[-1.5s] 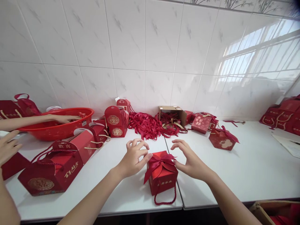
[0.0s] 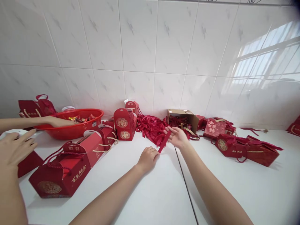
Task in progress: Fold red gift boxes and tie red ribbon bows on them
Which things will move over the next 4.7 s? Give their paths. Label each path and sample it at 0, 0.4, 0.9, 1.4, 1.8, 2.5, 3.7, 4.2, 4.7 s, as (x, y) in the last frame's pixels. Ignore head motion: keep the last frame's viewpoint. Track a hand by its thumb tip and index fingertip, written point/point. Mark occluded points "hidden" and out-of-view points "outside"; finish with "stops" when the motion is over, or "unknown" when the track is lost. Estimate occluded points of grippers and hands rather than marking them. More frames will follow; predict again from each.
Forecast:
small red gift box with gold emblem: (124, 120) (124, 120) (125, 116) (145, 132) (162, 146) (162, 148) (162, 147) (163, 150) (163, 150)
red satin ribbon: (165, 141) (180, 127) (188, 134) (200, 145) (202, 160) (187, 161) (192, 129) (175, 153) (176, 154)
left hand: (158, 154)/(161, 157) (149, 146)/(152, 146) (131, 117)/(115, 111) unknown
right hand: (171, 125)/(166, 126) (208, 110)/(207, 106) unknown

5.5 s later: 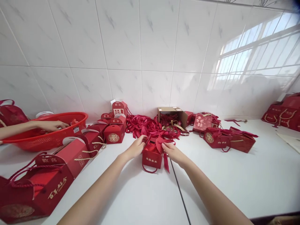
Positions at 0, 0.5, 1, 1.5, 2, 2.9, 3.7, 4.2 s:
small red gift box with gold emblem: (153, 154) (151, 168) (152, 168) (152, 166) (152, 167) (152, 172) (151, 175) (150, 176)
red satin ribbon: (160, 142) (155, 149) (154, 152) (156, 154) (153, 151) (152, 152) (151, 149) (149, 145)
left hand: (144, 142)/(149, 139) (133, 149)/(123, 159) (138, 153)/(124, 165) (139, 156)/(128, 167) (140, 172)/(138, 177) (124, 126)/(125, 124) (144, 107)/(145, 105) (146, 125)/(147, 117)
right hand: (161, 142)/(157, 146) (176, 150)/(174, 156) (179, 155)/(176, 159) (182, 157)/(180, 160) (172, 173)/(175, 177) (179, 128)/(177, 127) (158, 104)/(159, 109) (153, 124)/(147, 126)

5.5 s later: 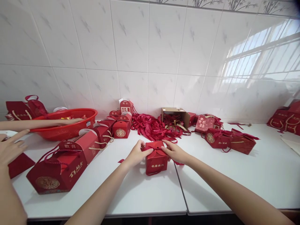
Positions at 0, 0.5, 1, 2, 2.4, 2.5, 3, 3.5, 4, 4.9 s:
small red gift box with gold emblem: (156, 159) (157, 160) (155, 168) (158, 168) (158, 168) (157, 168) (243, 152) stops
small red gift box with gold emblem: (121, 129) (121, 129) (121, 129) (121, 129) (121, 129) (121, 129) (123, 124) (136, 132) (141, 132) (153, 133)
red satin ribbon: (156, 149) (156, 149) (157, 152) (158, 156) (155, 156) (152, 156) (245, 143) stops
red satin ribbon: hidden hidden hidden hidden hidden hidden hidden (167, 138) (191, 134) (176, 153)
left hand: (152, 148)/(145, 148) (144, 150)/(142, 151) (154, 149)/(159, 151) (150, 151)/(147, 159) (144, 142)/(143, 141) (136, 136)/(131, 129) (128, 132)/(116, 125) (133, 141)/(128, 130) unknown
right hand: (161, 147)/(161, 141) (169, 150)/(175, 151) (157, 152)/(158, 157) (170, 155)/(174, 155) (161, 168)/(155, 152) (159, 181)/(149, 154) (195, 156)/(197, 145) (165, 137)/(167, 138) (242, 100)/(224, 104) (159, 137)/(160, 134)

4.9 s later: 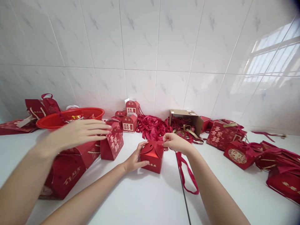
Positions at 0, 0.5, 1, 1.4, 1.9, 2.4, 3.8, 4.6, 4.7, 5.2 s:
small red gift box with gold emblem: (152, 157) (153, 158) (153, 152) (150, 152) (152, 155) (154, 160) (154, 156) stops
red satin ribbon: (184, 172) (180, 171) (177, 169) (173, 153) (171, 150) (157, 142) (158, 143) (158, 140) (159, 140) (159, 144)
left hand: (148, 162)/(148, 143) (150, 144)/(154, 141) (156, 140)/(158, 142) (154, 138)/(153, 132) (150, 146)/(151, 142) (155, 151)/(155, 143) (154, 145)/(148, 141) (156, 141)/(150, 140) (155, 140)/(150, 140) (154, 147)/(146, 145)
right hand: (164, 147)/(165, 143) (161, 147)/(162, 144) (157, 141)/(158, 141) (162, 129)/(161, 136) (165, 133)/(163, 136) (158, 143)/(154, 146) (166, 150)/(165, 142) (166, 140)/(166, 142) (166, 140)/(168, 143) (165, 146)/(173, 148)

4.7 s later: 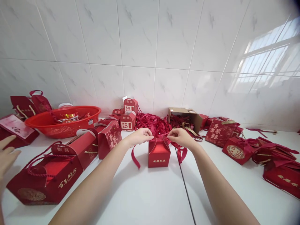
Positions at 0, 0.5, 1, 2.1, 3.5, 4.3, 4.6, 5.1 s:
small red gift box with gold emblem: (159, 154) (159, 154) (159, 152) (162, 168) (167, 167) (165, 171) (166, 173) (166, 168)
red satin ribbon: (160, 137) (160, 142) (161, 136) (165, 143) (171, 133) (166, 138) (170, 146) (167, 152)
left hand: (157, 138)/(151, 138) (155, 145)/(146, 143) (147, 117)/(147, 123) (157, 114)/(155, 112) (173, 122)/(165, 117) (165, 123)/(164, 121) (163, 129)/(164, 119) (130, 156)/(131, 152)
right hand: (167, 137)/(169, 140) (166, 143)/(174, 145) (181, 120)/(176, 127) (191, 112)/(194, 112) (174, 124)/(171, 122) (175, 130)/(164, 129) (184, 134)/(178, 133) (208, 157)/(206, 154)

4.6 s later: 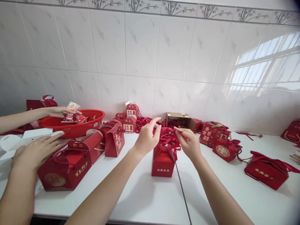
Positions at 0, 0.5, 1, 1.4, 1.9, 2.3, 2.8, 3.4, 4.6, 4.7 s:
small red gift box with gold emblem: (164, 161) (164, 162) (163, 162) (164, 165) (161, 171) (162, 173) (162, 172) (160, 168) (179, 154) (196, 144)
red satin ribbon: (166, 141) (164, 149) (164, 151) (163, 155) (163, 155) (164, 157) (164, 156) (161, 154) (180, 143) (198, 135)
left hand: (161, 127)/(162, 120) (134, 151)/(135, 148) (161, 151)/(153, 150) (152, 163)/(148, 162) (157, 157)/(161, 163) (158, 158)/(164, 159) (162, 157)/(164, 161) (154, 150)/(156, 155) (118, 134)/(108, 129) (116, 133)/(111, 129)
right hand: (177, 132)/(173, 132) (198, 153)/(197, 151) (171, 149)/(170, 147) (177, 155)/(183, 161) (161, 157)/(164, 163) (165, 159)/(167, 163) (167, 161)/(168, 162) (169, 152)/(170, 155) (182, 156)/(184, 135) (194, 144)/(205, 131)

